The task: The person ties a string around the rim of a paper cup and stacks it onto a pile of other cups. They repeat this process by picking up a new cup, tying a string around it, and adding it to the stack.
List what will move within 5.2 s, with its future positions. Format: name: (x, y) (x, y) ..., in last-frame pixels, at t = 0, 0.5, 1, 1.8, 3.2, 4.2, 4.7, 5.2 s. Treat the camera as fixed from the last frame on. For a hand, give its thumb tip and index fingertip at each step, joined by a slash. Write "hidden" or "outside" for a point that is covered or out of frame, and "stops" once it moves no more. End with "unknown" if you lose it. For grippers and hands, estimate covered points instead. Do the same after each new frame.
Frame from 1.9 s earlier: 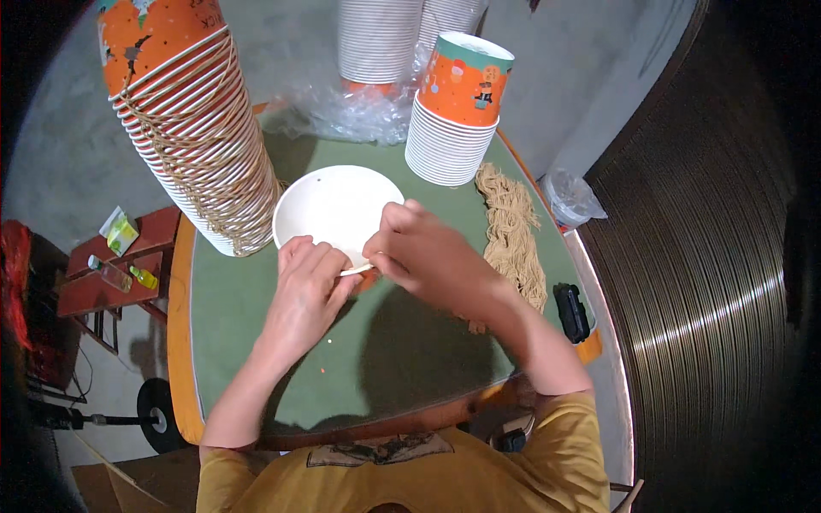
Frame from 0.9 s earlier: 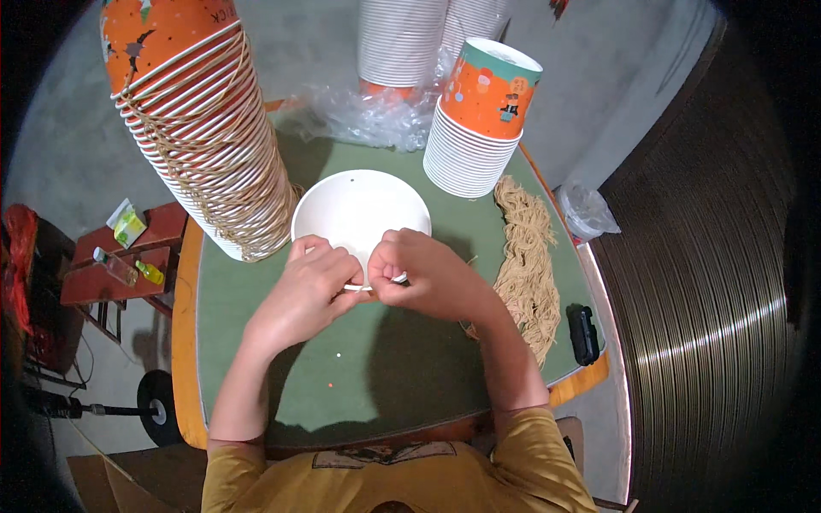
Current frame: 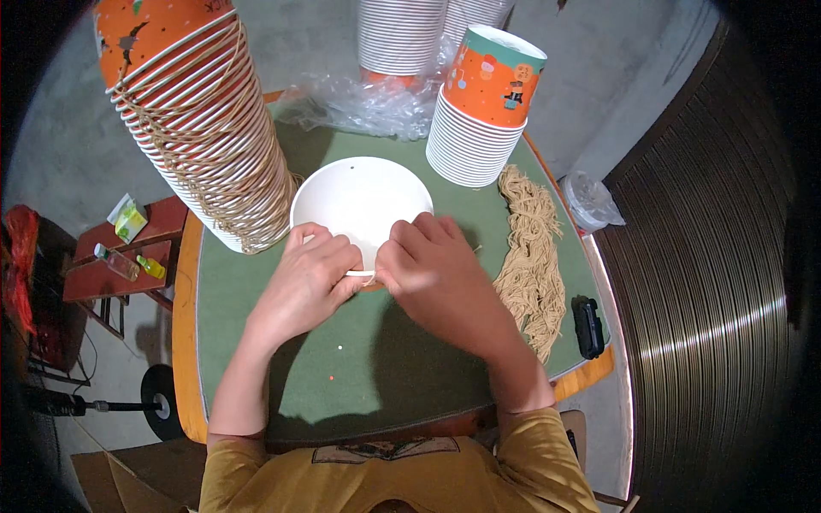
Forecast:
orange paper cup with white interior: (362, 221) (361, 221) (360, 220) (375, 207) (350, 240) stops
piece of tan string: (398, 272) (382, 275) (378, 280) (395, 285) (406, 215) (384, 210) stops
left hand: (364, 281)/(351, 274) (363, 279)/(357, 270) (360, 284)/(357, 273) (326, 245)/(338, 236) (423, 280)/(424, 269) (391, 259)/(381, 256) stops
right hand: (393, 270)/(398, 262) (386, 282)/(398, 284) (376, 281)/(377, 277) (413, 300)/(406, 307) (461, 217)/(435, 243) (404, 262)/(401, 249) (408, 260)/(409, 253) (409, 260)/(409, 254)

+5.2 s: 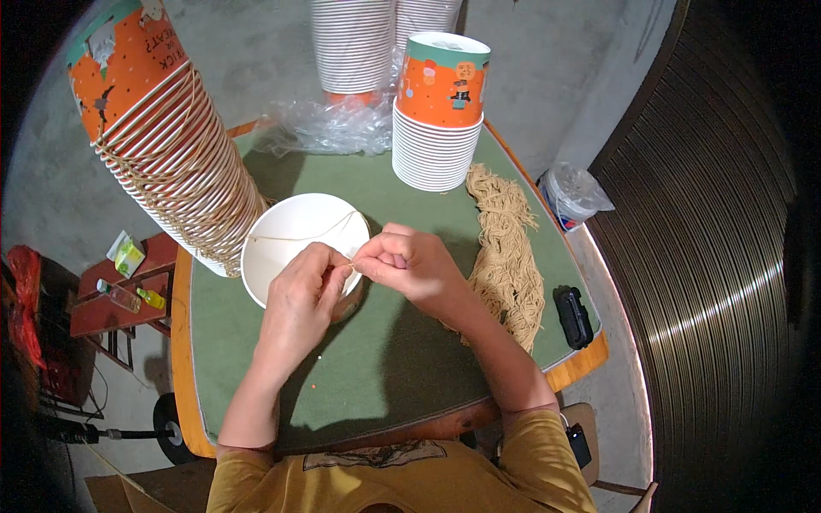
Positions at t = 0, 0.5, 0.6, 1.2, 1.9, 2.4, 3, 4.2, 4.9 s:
orange paper cup with white interior: (305, 253) (303, 253) (297, 252) (304, 248) (305, 248) (294, 260) (312, 273) (314, 254) (314, 254)
piece of tan string: (336, 224) (336, 224) (331, 215) (328, 214) (331, 216) (318, 230) (335, 256) (339, 288) (339, 288)
left hand: (343, 270)/(333, 269) (351, 289)/(347, 268) (343, 282)/(341, 259) (329, 277)/(335, 243) (334, 274)/(338, 245) (338, 271)/(334, 276) (348, 282)/(344, 285) (363, 282)/(363, 275) (366, 289)/(362, 275)
right hand: (365, 267)/(366, 262) (376, 257)/(381, 252) (375, 258)/(381, 252) (364, 260)/(368, 253) (360, 261)/(367, 256) (356, 270)/(364, 265) (368, 267)/(393, 282) (368, 277)/(377, 299) (368, 277)/(382, 301)

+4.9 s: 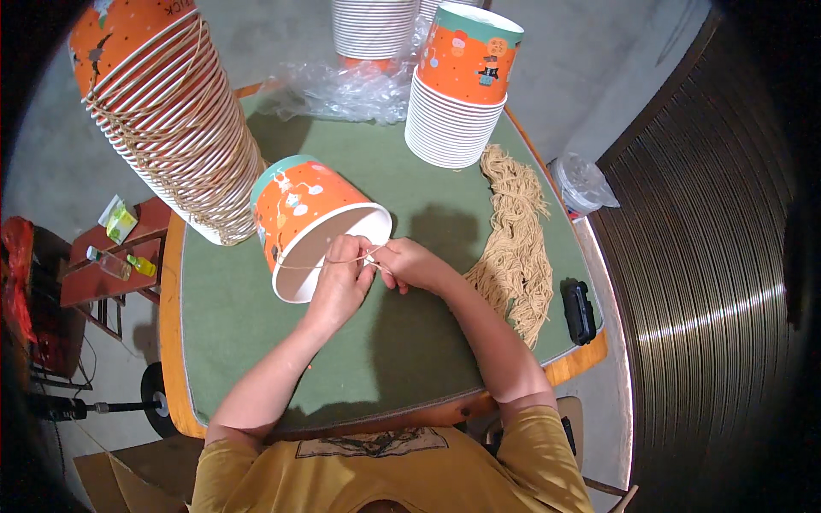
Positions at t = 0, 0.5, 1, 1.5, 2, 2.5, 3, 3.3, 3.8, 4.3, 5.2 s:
orange paper cup with white interior: (317, 224) (316, 224) (323, 223) (330, 216) (332, 214) (342, 212) (342, 212) (343, 216) (338, 216) (347, 214) (335, 218)
piece of tan string: (341, 262) (339, 260) (340, 265) (337, 260) (338, 261) (341, 259) (336, 255) (345, 253) (352, 248) (361, 244) (358, 243)
left hand: (369, 265)/(367, 250) (367, 257)/(359, 256) (367, 256)/(363, 258) (376, 257)/(379, 245) (370, 269)/(373, 257) (371, 279)/(372, 262) (379, 269)/(377, 271) (380, 262)/(378, 269) (377, 262)/(375, 270) (388, 257)/(381, 267) (377, 269)/(377, 270)
right hand: (373, 252)/(385, 278) (372, 251)/(373, 273) (378, 263)/(386, 273) (368, 244)/(366, 242) (358, 249)/(348, 242) (362, 246)/(344, 240) (379, 260)/(368, 247) (390, 274)/(392, 255) (388, 272)/(394, 267) (390, 268)/(394, 268) (382, 287)/(384, 276)

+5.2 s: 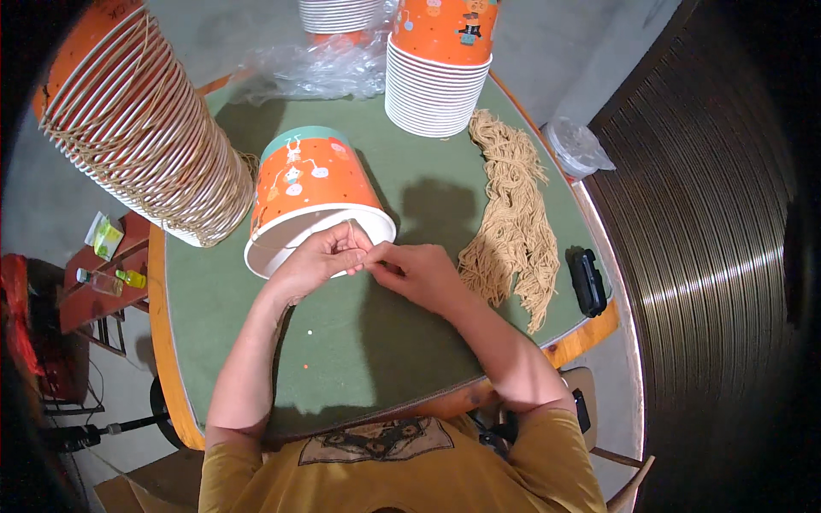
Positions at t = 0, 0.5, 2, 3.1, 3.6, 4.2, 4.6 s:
left hand: (367, 254)/(368, 255) (363, 255)/(361, 245) (368, 246)/(361, 247) (347, 216)/(347, 227) (362, 225)/(357, 233) (359, 235)/(359, 246) (361, 228)/(361, 238)
right hand: (375, 272)/(375, 260) (379, 252)/(378, 241) (372, 248)/(382, 239) (377, 260)/(386, 254) (378, 267)/(386, 260) stops

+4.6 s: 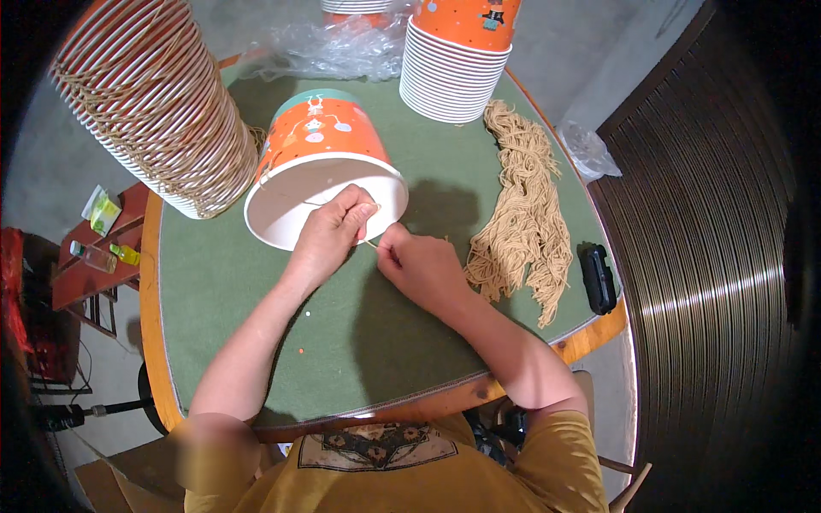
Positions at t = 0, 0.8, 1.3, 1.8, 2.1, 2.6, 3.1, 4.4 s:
orange paper cup with white interior: (325, 171) (334, 167) (339, 167) (340, 166) (342, 166) (339, 167) stops
piece of tan string: (353, 206) (339, 218) (336, 213) (340, 200) (339, 203) (337, 206) (325, 204) (327, 203)
left hand: (370, 207)/(368, 218) (360, 221)/(359, 225) (375, 222)/(371, 220) (365, 235)/(357, 227) (361, 243)/(360, 237) (362, 237)/(357, 237) (358, 232)/(347, 238) (354, 234)/(346, 240)
right hand: (383, 254)/(390, 247) (380, 250)/(387, 246) (378, 252)/(386, 248) (376, 247)/(383, 243) (374, 242)/(381, 242) (371, 246)/(377, 217) (364, 251)/(372, 224) (370, 252)/(377, 236)

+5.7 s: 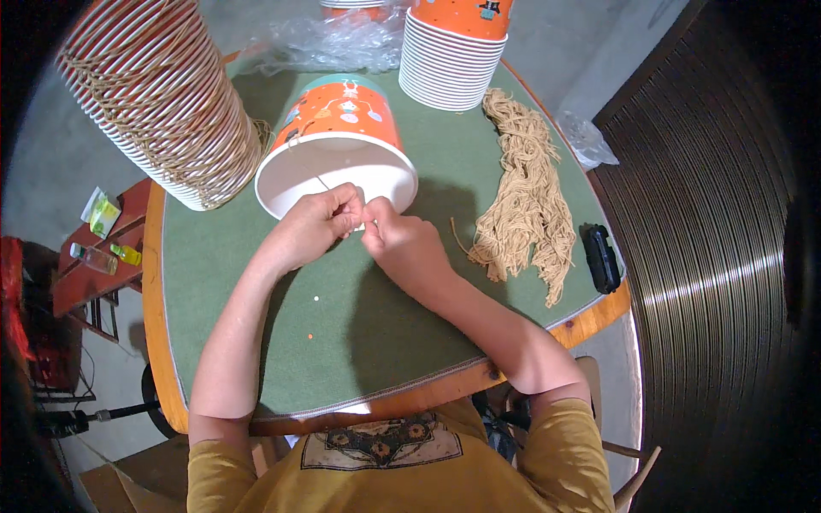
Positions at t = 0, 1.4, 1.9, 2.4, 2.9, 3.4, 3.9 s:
piece of tan string: (330, 189) (347, 185) (338, 187) (351, 187) (355, 183) (343, 191) (342, 185)
left hand: (359, 217)/(351, 223) (347, 210)/(340, 215) (345, 209)/(340, 213) (348, 215)/(340, 209) (349, 226)/(349, 213) (346, 221)/(339, 218) (343, 218)/(338, 216)
right hand: (372, 227)/(377, 218) (368, 221)/(363, 211) (356, 222)/(365, 218) stops

